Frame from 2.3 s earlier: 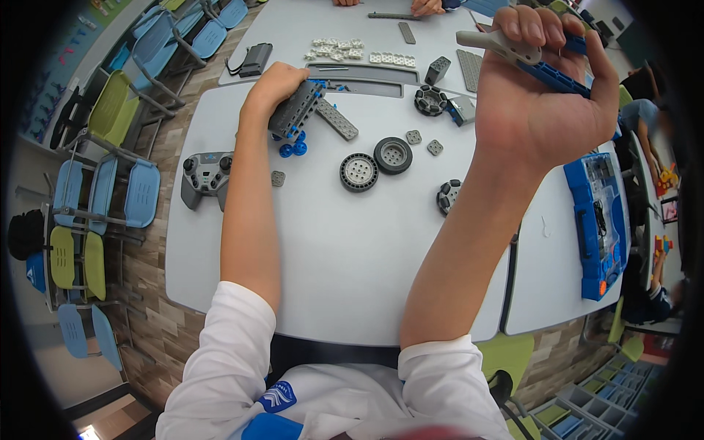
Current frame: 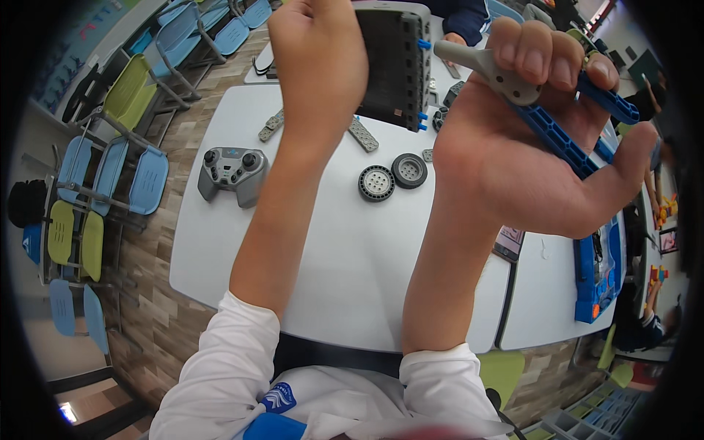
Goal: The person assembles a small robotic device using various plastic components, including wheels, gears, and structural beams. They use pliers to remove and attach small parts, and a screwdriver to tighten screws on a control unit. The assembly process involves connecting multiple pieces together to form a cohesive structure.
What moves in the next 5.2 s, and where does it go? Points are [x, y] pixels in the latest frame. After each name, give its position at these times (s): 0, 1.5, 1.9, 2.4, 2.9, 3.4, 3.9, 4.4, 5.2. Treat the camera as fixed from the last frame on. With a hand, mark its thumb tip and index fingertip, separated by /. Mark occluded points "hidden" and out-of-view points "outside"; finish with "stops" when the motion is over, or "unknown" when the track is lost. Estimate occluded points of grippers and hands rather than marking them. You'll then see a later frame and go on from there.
gray VEX control unit: [391, 66] [377, 131] [313, 110] [306, 75] [325, 33] [332, 36] [283, 33] [323, 38] [287, 44]
blue-handled gray pliers: [523, 93] [528, 93] [533, 74] [544, 80] [453, 72] [436, 78] [525, 109] [435, 81] [426, 83]
left hand: outside/[373, 17] [451, 58]/[440, 76] [329, 73]/[319, 75] [307, 10]/[314, 36] outside outside outside outside [234, 13]/[257, 10]
right hand: [648, 169]/[598, 99] [627, 93]/[584, 90] [627, 81]/[593, 51] [644, 100]/[609, 59] [610, 81]/outside [599, 97]/[497, 46] unknown

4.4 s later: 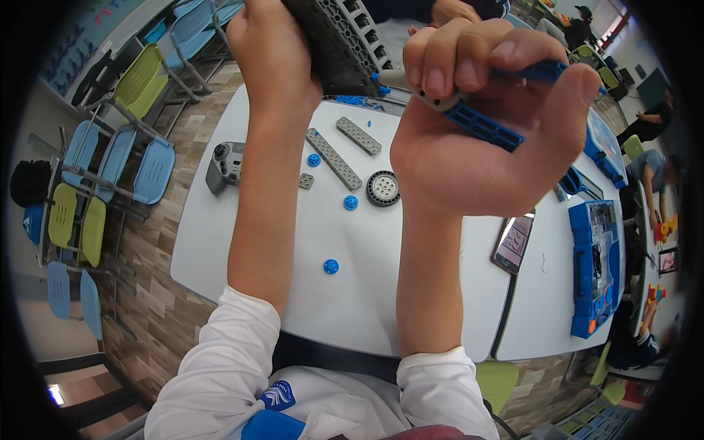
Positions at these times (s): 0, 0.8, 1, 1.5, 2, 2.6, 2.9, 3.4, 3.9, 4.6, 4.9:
gray VEX control unit: [341, 46] [304, 49] [292, 42] [245, 53] [209, 68] [202, 72] [208, 71] [215, 67] [219, 64] [220, 52] [218, 60]
blue-handled gray pliers: [453, 101] [445, 103] [399, 73] [328, 92] [308, 93] [290, 91] [294, 88] [299, 80] [301, 78] [319, 71] [321, 64]
left hand: outside [253, 14]/[277, 13] [236, 18]/[260, 11] [150, 45]/[192, 25] [110, 77]/[156, 50] [102, 90]/[140, 61] [106, 85]/[148, 57] [111, 82]/[152, 52] [118, 74]/[160, 49] [116, 59]/[159, 39] [109, 77]/[159, 46]
right hand: [614, 150]/[526, 94] [644, 140]/[558, 115] [346, 63]/[361, 41] [294, 83]/[305, 52] [277, 80]/[287, 58] [266, 98]/[279, 58] [272, 82]/[289, 54] [273, 92]/[293, 53] [275, 83]/[297, 49] [280, 83]/[303, 47] [278, 83]/[302, 52]

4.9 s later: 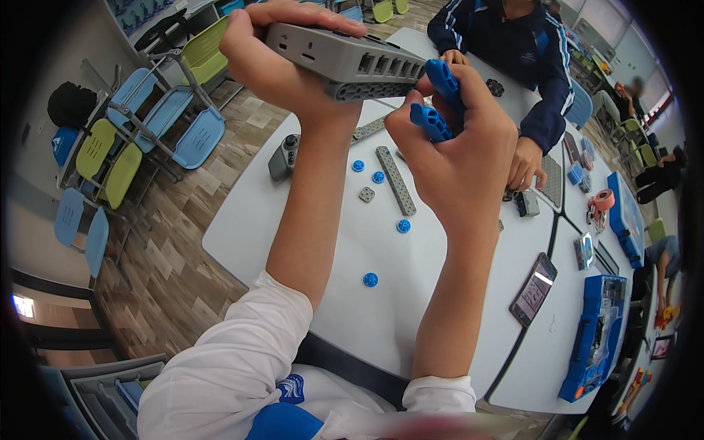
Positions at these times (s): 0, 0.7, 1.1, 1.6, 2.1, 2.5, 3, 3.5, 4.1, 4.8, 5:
gray VEX control unit: [347, 60] [397, 49] [468, 86] [470, 93] [482, 111] [470, 111] [462, 190] [399, 141] [428, 78] [453, 83] [454, 85]
blue-handled gray pliers: [438, 101] [535, 171] [538, 179] [539, 187] [505, 160] [515, 170] [557, 175] [611, 191] [575, 170] [498, 140] [495, 150]
left hand: [227, 27]/[296, 21] outside/[351, 1] outside/[453, 29] [407, 5]/[450, 35] [438, 21]/[467, 56] [417, 26]/[440, 52] [549, 158]/[538, 172] [428, 114]/[406, 115] [391, 20]/[415, 37] [394, 15]/[429, 30] [395, 19]/[429, 29]
right hand: [396, 103]/[424, 85] [624, 202]/[600, 89] [642, 252]/[626, 128] [649, 245]/[600, 175] [646, 236]/[579, 194] [659, 323]/[607, 281] [669, 221]/[616, 232] [661, 225]/[650, 188] [642, 195]/[624, 143] [626, 189]/[554, 168] [625, 198]/[554, 185]

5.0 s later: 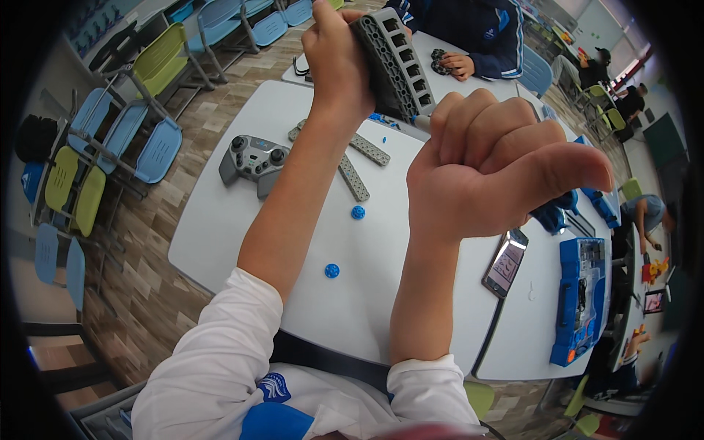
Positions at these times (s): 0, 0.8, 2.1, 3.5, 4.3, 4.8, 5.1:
gray VEX control unit: [393, 64] [318, 46] [167, 74] [266, 41] [362, 42] [444, 79] [477, 111]
blue-handled gray pliers: [425, 123] [384, 95] [263, 176] [330, 138] [420, 130] [497, 133] [531, 149]
left hand: [325, 6]/[362, 10] outside [122, 26]/[141, 26] outside/[226, 10] outside [430, 5]/[457, 41] [499, 95]/[489, 97]
right hand: [586, 160]/[500, 153] [347, 99]/[356, 84] [270, 186]/[274, 160] [441, 88]/outside [587, 216]/[518, 93] [654, 220]/[580, 162] [640, 199]/[595, 169]

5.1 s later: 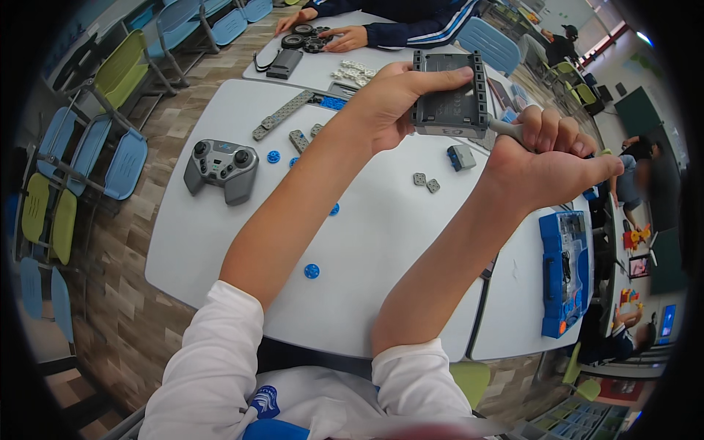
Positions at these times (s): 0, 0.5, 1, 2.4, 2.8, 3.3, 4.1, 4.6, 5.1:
gray VEX control unit: [449, 93] [451, 84] [351, 36] [474, 107] [471, 107] [475, 155] [438, 201] [340, 210] [246, 273]
blue-handled gray pliers: [508, 130] [508, 131] [602, 243] [557, 136] [557, 135] [487, 219] [477, 231] [411, 250] [398, 234]
left hand: [472, 76]/[460, 79] [498, 110]/[484, 84] [381, 34]/[381, 26] [485, 74]/[495, 99] [469, 67]/[491, 95] [435, 99]/[458, 114] [343, 96]/[357, 82] [349, 218]/[315, 131] [255, 269]/[221, 211]
right hand: [624, 175]/[576, 147] [638, 186]/[587, 151] [653, 317]/[632, 283] [592, 109]/[578, 107] [587, 96]/[572, 101] [497, 175]/[493, 176] [440, 215]/[452, 210] [385, 223]/[405, 194] [378, 233]/[414, 205]

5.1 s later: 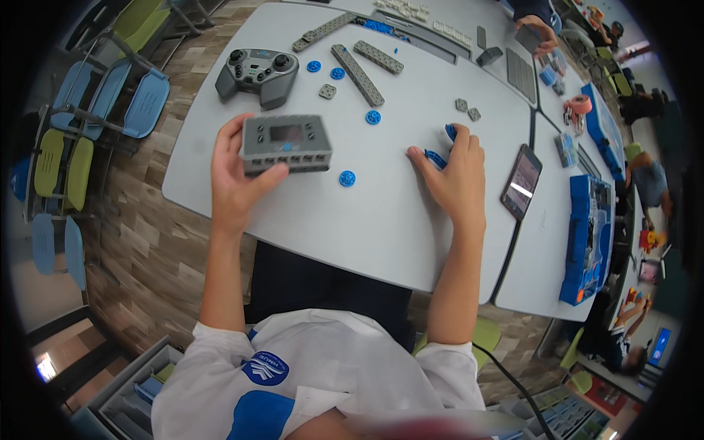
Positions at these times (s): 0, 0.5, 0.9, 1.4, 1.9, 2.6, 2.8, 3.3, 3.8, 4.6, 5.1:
gray VEX control unit: [286, 144] [282, 158] [322, 166] [362, 155] stops
blue-handled gray pliers: [442, 147] [463, 152] [463, 152] [463, 152] [463, 152] [606, 47] [579, 37] [557, 39] [530, 35] [544, 35] [547, 26]
long gray perforated beam: [357, 75] [357, 75] [357, 75] [354, 64] [443, 19] [475, 48] [488, 25] outside [481, 6] [439, 40] [417, 21]
small round blue gear: [348, 178] [348, 178] [409, 125] [412, 124] stops
tiny blue connector pin: hidden hidden [345, 50] [386, 42] [429, 37] [487, 16] [487, 18] [485, 22] [482, 26] [473, 34] hidden
left hand: [287, 168]/[254, 111] [283, 198]/[257, 138] [308, 200]/[294, 139] [340, 77]/[322, 48] outside/[464, 1] outside/[502, 32] outside/[503, 41] outside/[506, 49] [478, 3]/[494, 50] [478, 15]/[470, 40] [453, 10]/[446, 31]
right hand: [416, 152]/[454, 130] [364, 183]/[376, 150] [407, 135]/[406, 124] [360, 82]/[372, 80] [429, 117]/[459, 93] unknown

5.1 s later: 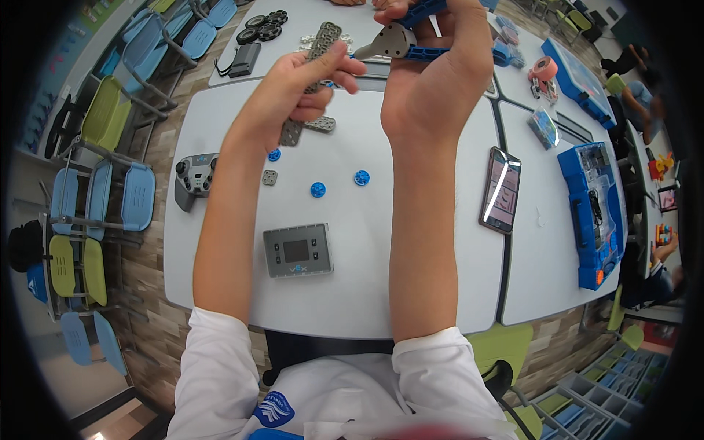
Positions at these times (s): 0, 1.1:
blue-handled gray pliers: [407, 42] [469, 30]
long gray perforated beam: [309, 84] [275, 74]
left hand: [343, 48]/[353, 71] [270, 44]/[286, 50]

